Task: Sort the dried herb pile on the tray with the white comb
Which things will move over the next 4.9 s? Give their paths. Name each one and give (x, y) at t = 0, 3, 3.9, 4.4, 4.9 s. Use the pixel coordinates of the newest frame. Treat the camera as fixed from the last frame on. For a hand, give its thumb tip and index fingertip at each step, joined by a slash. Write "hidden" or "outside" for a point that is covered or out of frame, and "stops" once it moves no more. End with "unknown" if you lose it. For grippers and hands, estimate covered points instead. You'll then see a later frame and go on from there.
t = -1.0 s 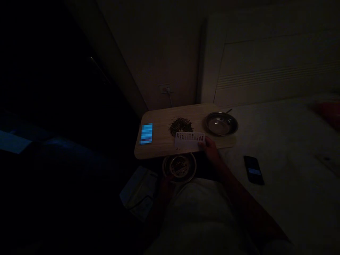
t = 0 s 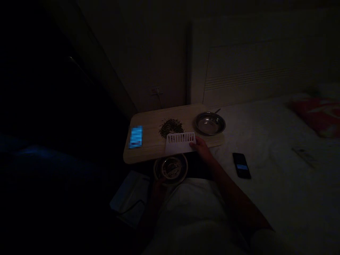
white slotted plastic comb: (181, 142) (181, 138) (178, 141) (186, 134) (186, 136)
right hand: (190, 144)/(189, 139) (191, 139)/(189, 137) (187, 141)/(186, 140) (195, 138)/(195, 135) (195, 139)/(194, 135)

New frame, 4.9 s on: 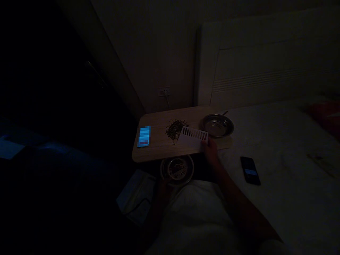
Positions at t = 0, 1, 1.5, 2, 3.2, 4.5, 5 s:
white slotted plastic comb: (193, 137) (190, 136) (190, 137) (188, 137) (189, 139) (185, 147) (189, 138)
right hand: (202, 141)/(201, 137) (199, 139)/(198, 136) (200, 140)/(199, 136) (198, 139)/(197, 137) (198, 140)/(197, 138) (195, 145)/(194, 142) (199, 140)/(197, 137)

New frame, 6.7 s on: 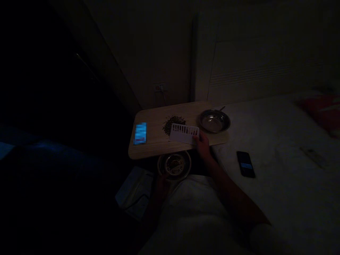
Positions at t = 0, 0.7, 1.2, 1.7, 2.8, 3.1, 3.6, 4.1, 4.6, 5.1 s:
white slotted plastic comb: (184, 134) (179, 138) (192, 130) (198, 124) (190, 128) (190, 130) (190, 130) (189, 131) stops
right hand: (194, 136)/(193, 133) (189, 138)/(188, 136) (201, 134)/(200, 131) (205, 130)/(205, 126) (199, 132)/(198, 129) (200, 134)/(199, 130) stops

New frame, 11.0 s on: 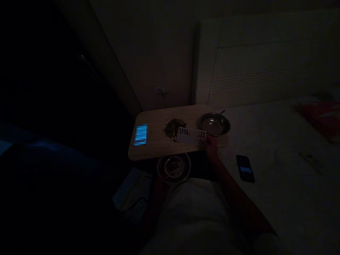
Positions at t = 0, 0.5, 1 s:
right hand: (201, 138)/(200, 135) (200, 141)/(199, 137) (197, 143)/(195, 141)

